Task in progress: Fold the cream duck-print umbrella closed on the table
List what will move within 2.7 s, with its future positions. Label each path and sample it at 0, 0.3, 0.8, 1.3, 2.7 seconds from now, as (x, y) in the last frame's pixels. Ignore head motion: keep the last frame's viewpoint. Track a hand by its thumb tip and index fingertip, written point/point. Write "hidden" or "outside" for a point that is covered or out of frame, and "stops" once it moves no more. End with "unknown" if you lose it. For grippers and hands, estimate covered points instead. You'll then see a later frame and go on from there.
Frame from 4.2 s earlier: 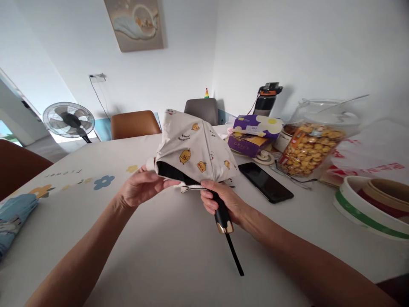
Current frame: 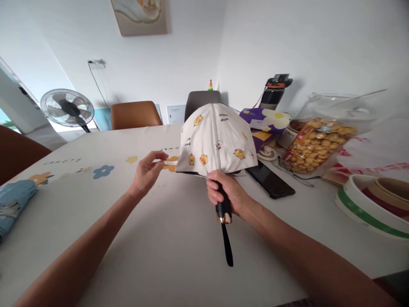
cream duck-print umbrella: (215, 149) (207, 155) (194, 160) (185, 209) (214, 176)
left hand: (162, 163)/(167, 159) (185, 163)/(190, 147) (164, 145)/(162, 138) (122, 175)/(121, 174) (172, 175)/(169, 170)
right hand: (206, 175)/(217, 185) (201, 184)/(213, 194) (200, 195)/(215, 202) (203, 293)/(226, 298) (189, 225)/(201, 232)

